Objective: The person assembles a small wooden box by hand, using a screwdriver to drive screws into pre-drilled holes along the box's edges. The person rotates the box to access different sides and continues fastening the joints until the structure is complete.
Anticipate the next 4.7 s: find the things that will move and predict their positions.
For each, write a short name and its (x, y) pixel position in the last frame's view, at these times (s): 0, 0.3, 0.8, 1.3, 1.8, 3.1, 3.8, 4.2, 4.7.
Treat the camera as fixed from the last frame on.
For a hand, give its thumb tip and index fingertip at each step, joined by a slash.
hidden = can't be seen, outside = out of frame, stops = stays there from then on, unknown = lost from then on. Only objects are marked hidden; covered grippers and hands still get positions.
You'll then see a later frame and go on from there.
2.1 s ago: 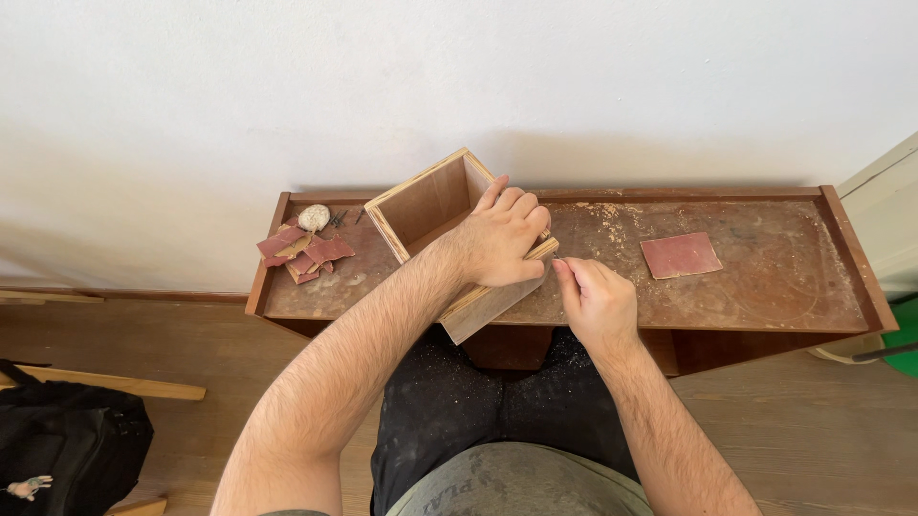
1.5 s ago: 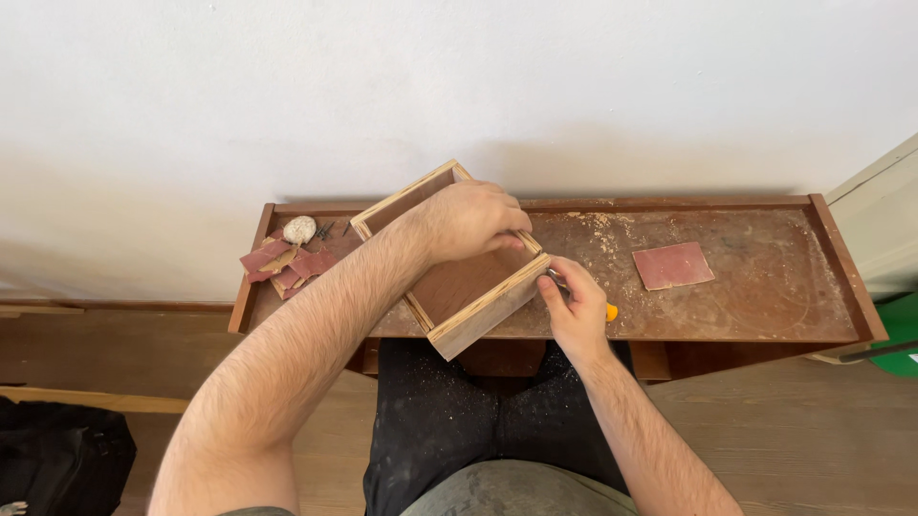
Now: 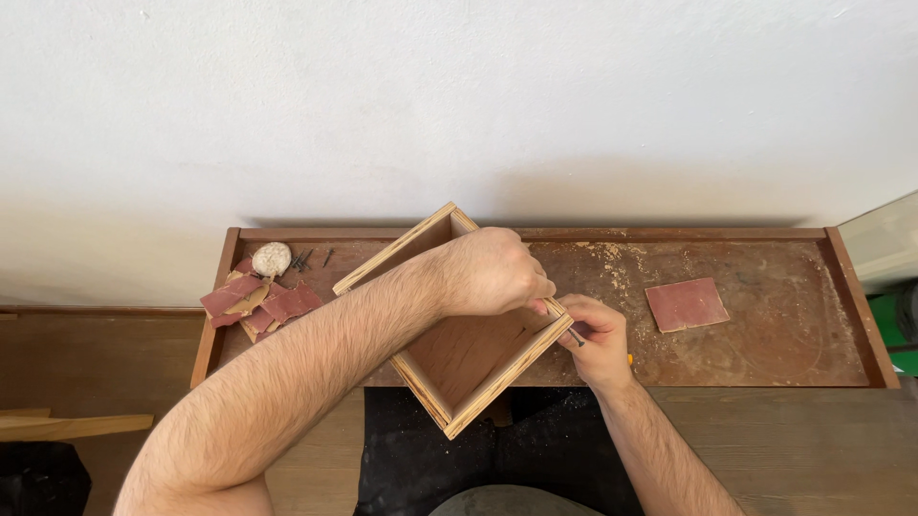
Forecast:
small plywood box: (453, 318) (453, 322) (432, 338) outside outside (451, 322) (448, 307) (449, 307) (454, 320)
yellow and black screwdriver: (602, 345) (602, 345) (562, 337) (573, 319) (672, 360) (658, 364) (651, 367) (650, 356) (648, 351)
small black screw: hidden hidden hidden hidden hidden (585, 323) (578, 307) (582, 307) (573, 296)
left hand: (543, 314)/(526, 297) (543, 315)/(528, 299) (504, 308)/(501, 292) outside outside (567, 311)/(585, 310) (536, 295)/(551, 309) (550, 297)/(563, 312) (547, 337)/(531, 265)
right hand: (552, 330)/(555, 322) (549, 328)/(551, 313) (577, 355)/(585, 332) (607, 356)/(615, 331) (716, 411)/(714, 384) (706, 417)/(707, 390) (719, 425)/(707, 392) (680, 427)/(709, 385) (710, 393)/(691, 367)

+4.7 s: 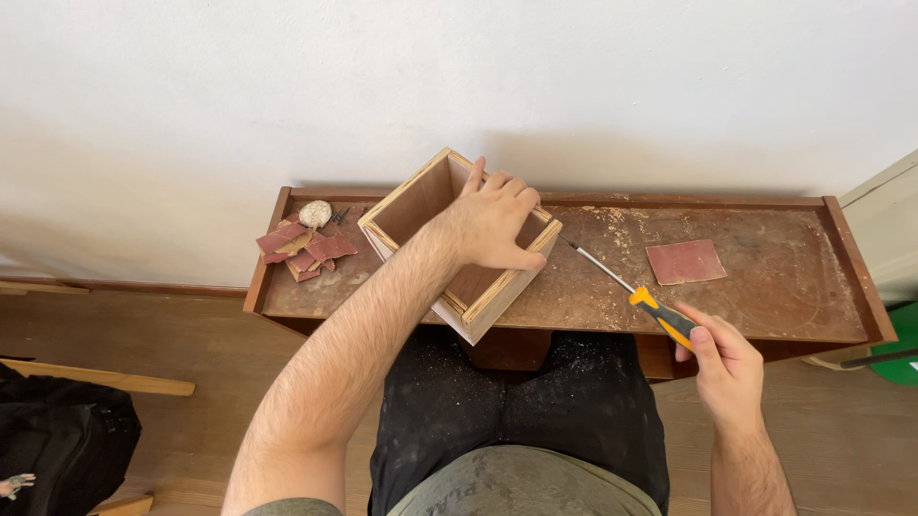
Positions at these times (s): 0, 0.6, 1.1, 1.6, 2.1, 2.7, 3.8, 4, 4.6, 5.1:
left hand: (541, 264)/(531, 208) (542, 258)/(526, 210) (541, 255)/(523, 215) (543, 246)/(525, 216) stops
right hand: (695, 327)/(679, 308) (697, 326)/(699, 310) (694, 320)/(700, 301) (687, 333)/(695, 305) (678, 334)/(703, 299) (680, 341)/(707, 311) (671, 351)/(711, 310) (684, 335)/(705, 306) (695, 330)/(685, 351) (679, 339)/(692, 315)

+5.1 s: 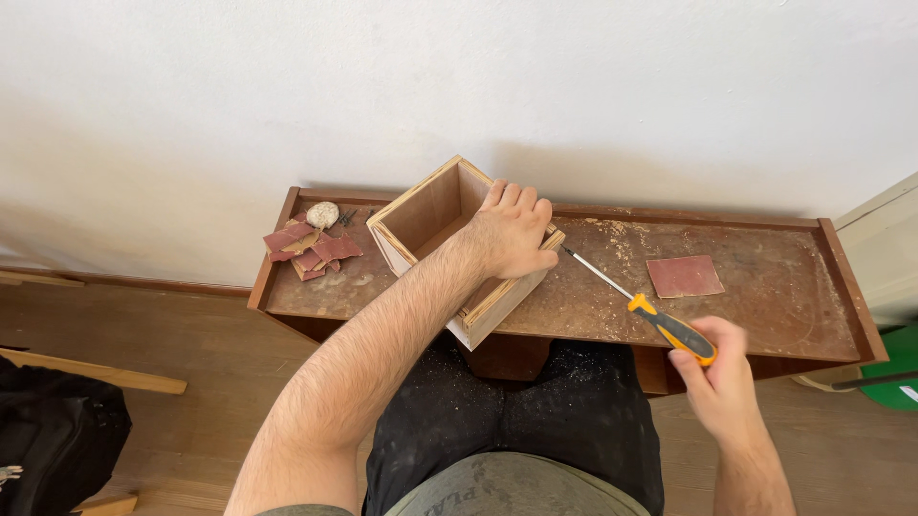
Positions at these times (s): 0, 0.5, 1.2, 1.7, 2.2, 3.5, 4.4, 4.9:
small plywood box: (465, 249) (463, 247) (476, 273) (477, 275) (480, 278) (483, 274) (481, 268) (482, 267)
yellow and black screwdriver: (640, 304) (642, 310) (669, 336) (676, 347) (675, 351) (667, 340) (661, 320) (660, 321)
small black screw: (568, 251) (570, 252) (589, 287) (601, 298) (602, 300) (593, 283) (583, 265) (584, 267)
left hand: (552, 255)/(532, 227) (557, 258)/(535, 226) (531, 244)/(527, 248) (528, 241)/(534, 250) (534, 246)/(537, 255) (549, 252)/(537, 251) (552, 250)/(536, 247) (551, 248)/(534, 243)
right hand: (679, 350)/(692, 328) (673, 364)/(696, 337) (705, 376)/(717, 348) (702, 385)/(715, 363) (708, 380)/(714, 362) (668, 376)/(687, 354) (666, 333)/(680, 317) (672, 340)/(683, 321)

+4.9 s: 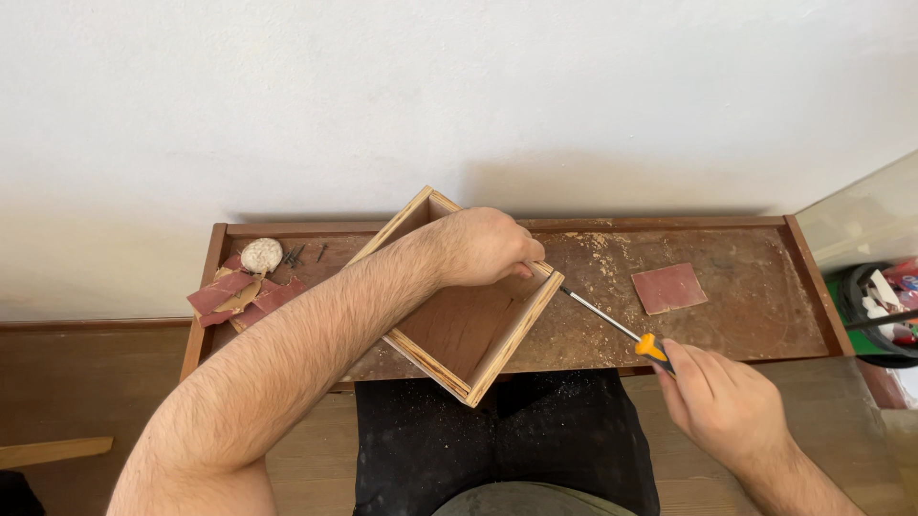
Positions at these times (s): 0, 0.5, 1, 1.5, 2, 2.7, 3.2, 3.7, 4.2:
yellow and black screwdriver: (647, 345) (643, 344) (642, 339) (643, 344) (639, 345) (630, 337) stops
right hand: (660, 364)/(671, 345) (658, 359)/(649, 338) (650, 359)/(642, 340) (647, 358)/(664, 348) (635, 375)/(645, 347) (631, 347)/(660, 368) (639, 354)/(633, 341) (641, 350)/(654, 329) (633, 361)/(659, 367)

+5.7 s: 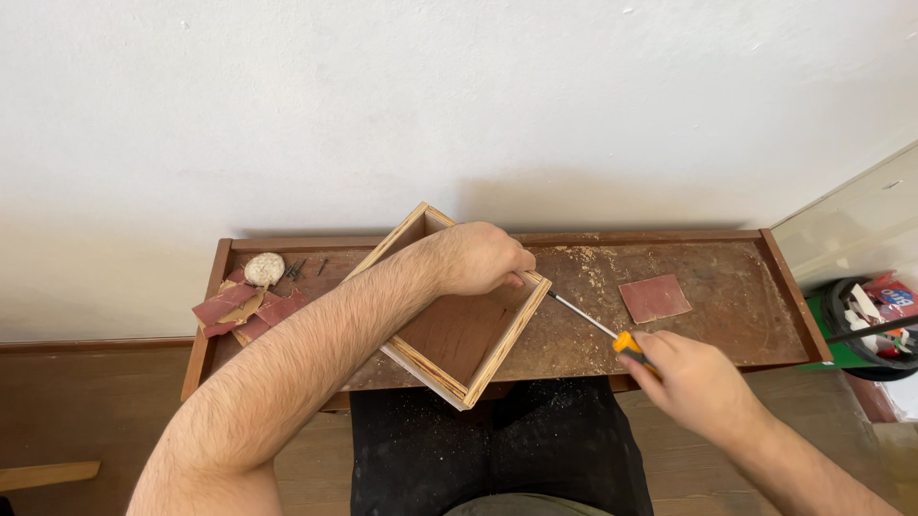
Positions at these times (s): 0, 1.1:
right hand: (626, 362)/(633, 345) (628, 349)/(652, 339)

